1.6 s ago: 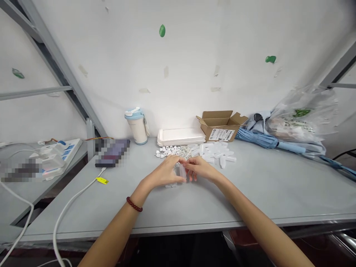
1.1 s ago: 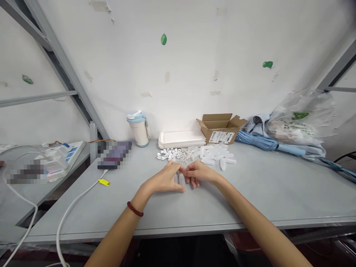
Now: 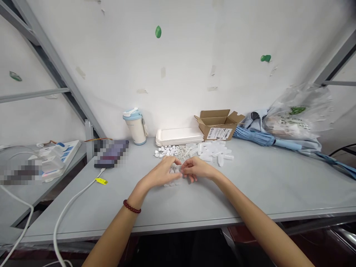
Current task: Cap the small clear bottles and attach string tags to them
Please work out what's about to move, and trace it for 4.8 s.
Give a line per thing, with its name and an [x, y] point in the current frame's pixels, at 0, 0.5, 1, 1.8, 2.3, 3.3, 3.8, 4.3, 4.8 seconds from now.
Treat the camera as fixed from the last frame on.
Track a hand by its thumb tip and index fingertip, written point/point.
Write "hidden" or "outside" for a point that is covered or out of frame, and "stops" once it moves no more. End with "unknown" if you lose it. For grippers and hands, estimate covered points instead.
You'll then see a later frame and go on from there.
small clear bottle: hidden hidden hidden [201, 153] [192, 155] [187, 155] stops
left hand: [179, 175]/[180, 167] [166, 156]/[172, 157] [178, 159]/[185, 160] [184, 157]/[185, 165] [177, 149]/[182, 147] [177, 150]/[176, 142] [180, 153]/[177, 140] [184, 157]/[183, 144] [187, 160]/[187, 149]
right hand: [182, 172]/[183, 173] [194, 156]/[191, 157] [208, 159]/[200, 155] [211, 160]/[200, 157] [192, 159]/[189, 152] [191, 161]/[187, 158] [190, 161]/[187, 158] [187, 157]/[186, 152] [187, 156]/[184, 147]

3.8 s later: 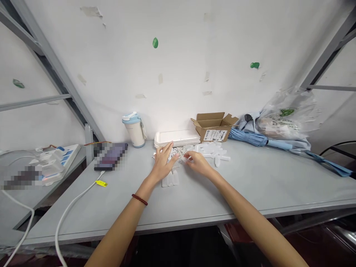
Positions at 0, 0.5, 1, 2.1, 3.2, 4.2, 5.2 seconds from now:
small clear bottle: [184, 157] [183, 155] [182, 155] [183, 154] [181, 156] [182, 176] [181, 177]
left hand: [178, 154]/[174, 143] [181, 158]/[181, 146] [184, 161]/[184, 151] [182, 161]/[183, 154] [184, 164]/[185, 154] [184, 185]/[184, 170] [174, 183]/[173, 163]
right hand: [188, 162]/[185, 159] [185, 159]/[184, 153] [185, 158]/[182, 149] [184, 155]/[184, 153] [183, 156]/[184, 154] [185, 170]/[186, 174] [187, 185]/[182, 174]

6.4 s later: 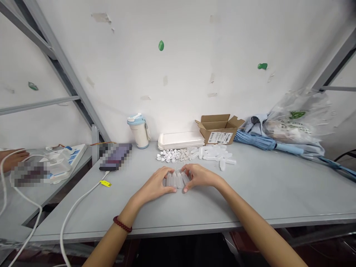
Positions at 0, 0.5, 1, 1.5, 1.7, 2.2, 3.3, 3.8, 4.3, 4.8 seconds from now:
left hand: [177, 191]/[176, 174] [179, 189]/[177, 173] [179, 188]/[176, 171] [175, 189]/[172, 171] [177, 190]/[173, 171] [178, 190]/[173, 170] [178, 191]/[174, 170] [174, 159]/[179, 158] [176, 162]/[185, 160] [175, 161]/[183, 152]
right hand: [184, 194]/[181, 173] [184, 193]/[182, 173] [182, 192]/[181, 174] [183, 194]/[181, 173] [183, 194]/[181, 173] [184, 194]/[181, 173] [185, 192]/[185, 174] [196, 160]/[192, 156] [202, 160]/[191, 157] [201, 160]/[192, 160]

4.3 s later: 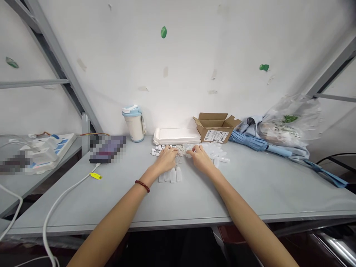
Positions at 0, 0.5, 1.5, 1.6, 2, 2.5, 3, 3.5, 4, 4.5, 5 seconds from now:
small clear bottle: hidden hidden hidden hidden [192, 150] [190, 150] [187, 151] [181, 153] [183, 152] [185, 153] [186, 163]
small white nozzle cap: hidden hidden hidden hidden hidden hidden [178, 148] [177, 148] [179, 147] [183, 146] [186, 155]
left hand: [171, 157]/[180, 155] [170, 156]/[178, 148] [170, 158]/[179, 156] [170, 157]/[179, 155] [171, 151]/[177, 145] [176, 150]/[178, 145] [174, 147]/[176, 145] [179, 149]/[178, 147] [181, 150]/[178, 147] [183, 155]/[184, 148] [188, 169]/[189, 156]
right hand: [197, 156]/[187, 153] [196, 157]/[187, 156] [197, 158]/[188, 155] [195, 157]/[186, 153] [190, 150]/[189, 151] [190, 149]/[191, 150] [188, 150]/[190, 151] [181, 156]/[185, 153] [181, 156]/[180, 148] [184, 153]/[184, 150] [188, 156]/[189, 162]

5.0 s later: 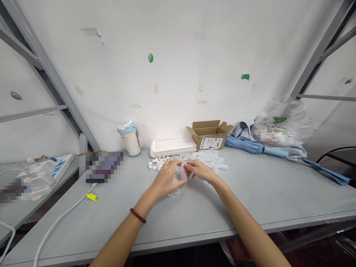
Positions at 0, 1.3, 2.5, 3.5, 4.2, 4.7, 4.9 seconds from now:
small clear bottle: [183, 174] [180, 185] stops
small clear bottle: hidden hidden hidden hidden [189, 160] [183, 163] [182, 162]
left hand: [185, 180]/[185, 167] [182, 194]/[184, 182] [169, 167]/[177, 168] [168, 164]/[173, 156] [169, 166]/[174, 158] stops
right hand: [183, 167]/[185, 173] [185, 184]/[186, 186] [195, 163]/[190, 160] [194, 162]/[186, 158] [190, 161]/[185, 158] [184, 164]/[179, 159] [184, 164]/[179, 158]

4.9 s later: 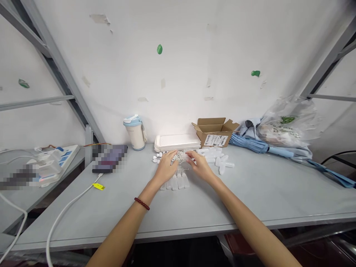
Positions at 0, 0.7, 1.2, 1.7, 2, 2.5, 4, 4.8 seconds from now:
small clear bottle: [187, 158] [185, 157] [185, 156] [186, 157] [186, 159] [186, 160] [191, 175] [190, 177]
small white nozzle cap: [177, 158] [182, 155] [183, 153] [184, 150] [183, 151] [184, 151] hidden hidden
left hand: [175, 160]/[180, 151] [178, 164]/[184, 155] [178, 163]/[184, 155] [179, 163]/[185, 156] [185, 162]/[185, 155] [188, 166]/[188, 153] [196, 186]/[195, 172] [194, 189]/[192, 175]
right hand: [188, 160]/[184, 154] [188, 159]/[183, 153] [188, 159]/[184, 154] [187, 158]/[185, 153] [187, 158]/[183, 155] [188, 158]/[182, 155] [192, 171]/[196, 178] [193, 177]/[195, 178]

